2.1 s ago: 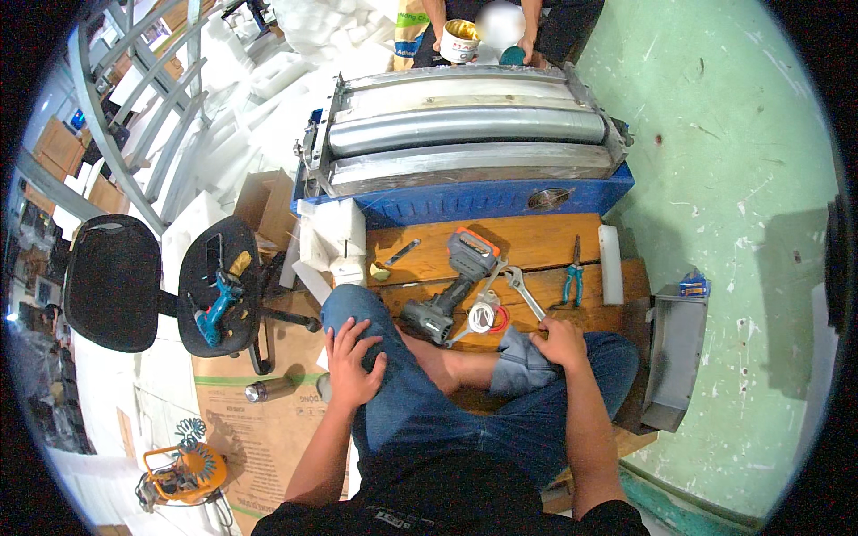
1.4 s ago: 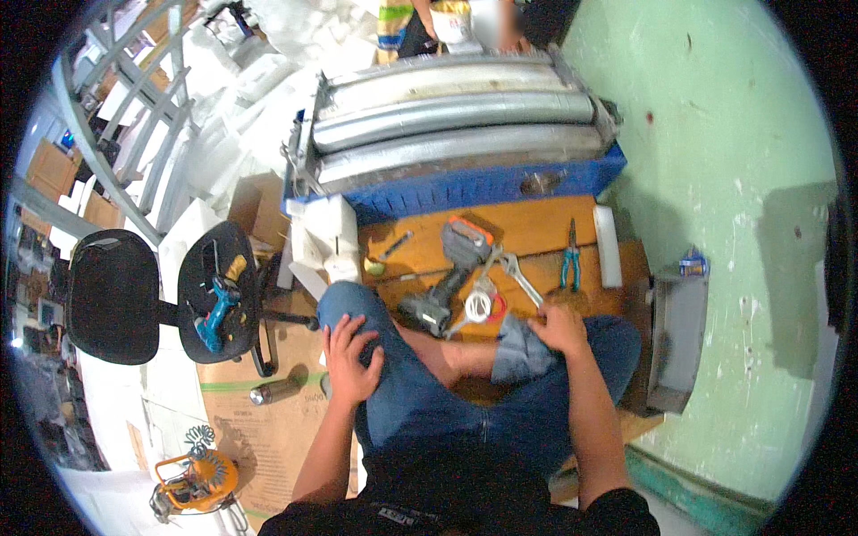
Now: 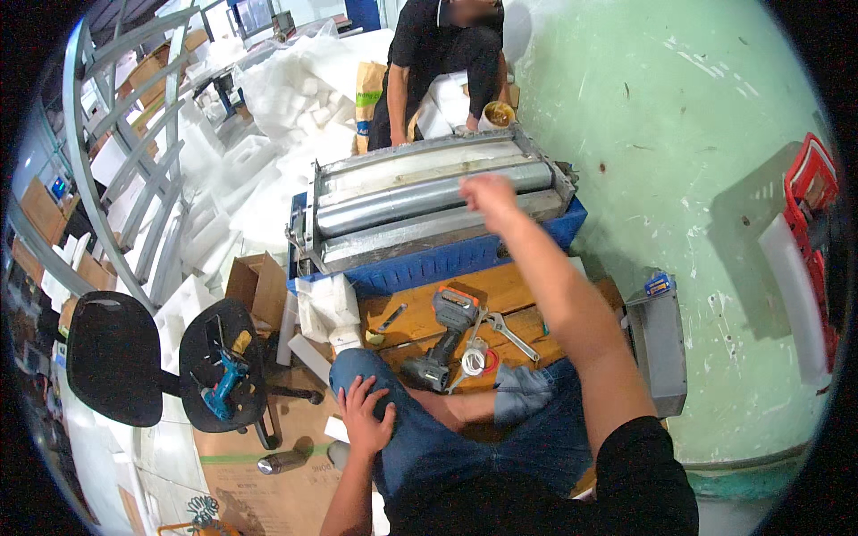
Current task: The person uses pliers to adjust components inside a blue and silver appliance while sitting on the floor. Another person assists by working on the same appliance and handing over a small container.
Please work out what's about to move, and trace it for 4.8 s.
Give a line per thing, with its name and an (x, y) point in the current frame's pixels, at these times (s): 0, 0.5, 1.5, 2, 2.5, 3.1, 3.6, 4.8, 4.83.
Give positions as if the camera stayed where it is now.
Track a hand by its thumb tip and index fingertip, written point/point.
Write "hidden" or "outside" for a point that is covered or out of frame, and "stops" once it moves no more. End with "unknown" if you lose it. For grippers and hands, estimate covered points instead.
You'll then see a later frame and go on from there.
teal-handled needle-nose pliers: (543, 305) (543, 305) (543, 305) (543, 305) (547, 304) (570, 122) (527, 88) (570, 158) (570, 158)
small thin metal rod: (425, 221) (511, 123) (503, 109) hidden hidden (533, 57) hidden hidden hidden
right hand: (459, 182)/(462, 188) (511, 117)/(515, 125) (502, 106)/(508, 110) (482, 195)/(493, 194) (539, 295)/(541, 306) (566, 115)/(565, 128) (515, 95)/(524, 101) (464, 370)/(462, 362) (463, 369)/(461, 360)

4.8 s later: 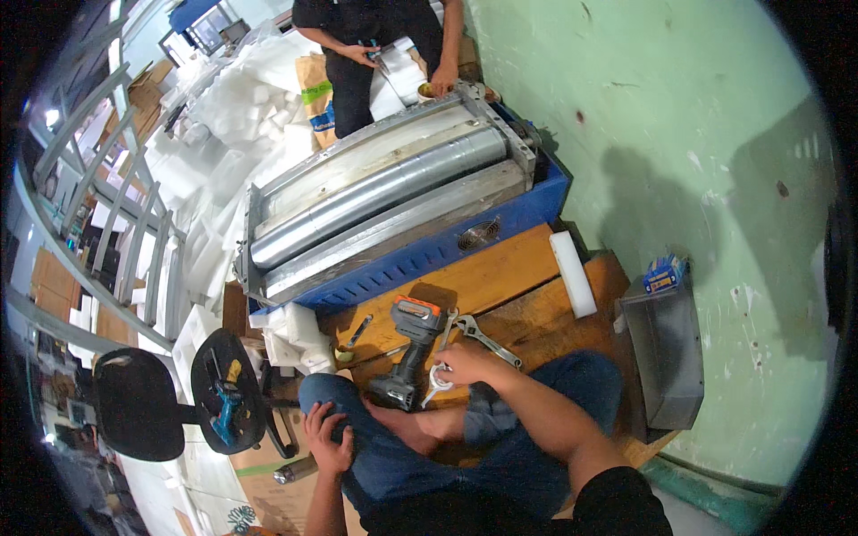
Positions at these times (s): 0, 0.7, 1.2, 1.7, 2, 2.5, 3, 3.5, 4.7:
left hand: (349, 430)/(343, 418) (347, 426)/(339, 416) (348, 426)/(341, 415) (346, 425)/(338, 416) (345, 425)/(336, 416) (344, 424)/(334, 416) (342, 422)/(328, 413) (340, 421)/(323, 406) (323, 426)/(294, 400)
right hand: (439, 376)/(438, 365) (438, 375)/(438, 363) (439, 376)/(437, 364) (440, 377)/(440, 367) (436, 380)/(435, 368) (431, 386)/(431, 373) (429, 391)/(428, 377) (427, 392)/(427, 377) (437, 395)/(438, 394)

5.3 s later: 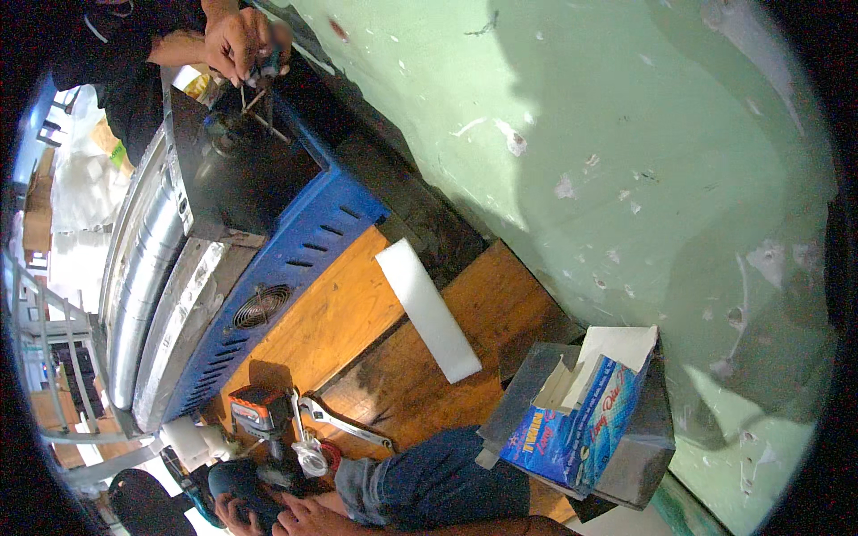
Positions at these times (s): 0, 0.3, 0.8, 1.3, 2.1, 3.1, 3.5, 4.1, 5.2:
left hand: (257, 510)/(232, 496) (256, 511)/(231, 497) (257, 511)/(235, 498) (258, 511)/(223, 496) (257, 510)/(237, 498) (257, 512)/(236, 500) (257, 511)/(236, 498) (256, 515)/(244, 510) (255, 511)/(243, 505)
right hand: outside/(290, 528) outside/(277, 526) outside/(284, 529) outside/(289, 533) outside/(294, 531) outside/(290, 530) outside/(290, 529) outside/(304, 530) (247, 467)/(234, 417)

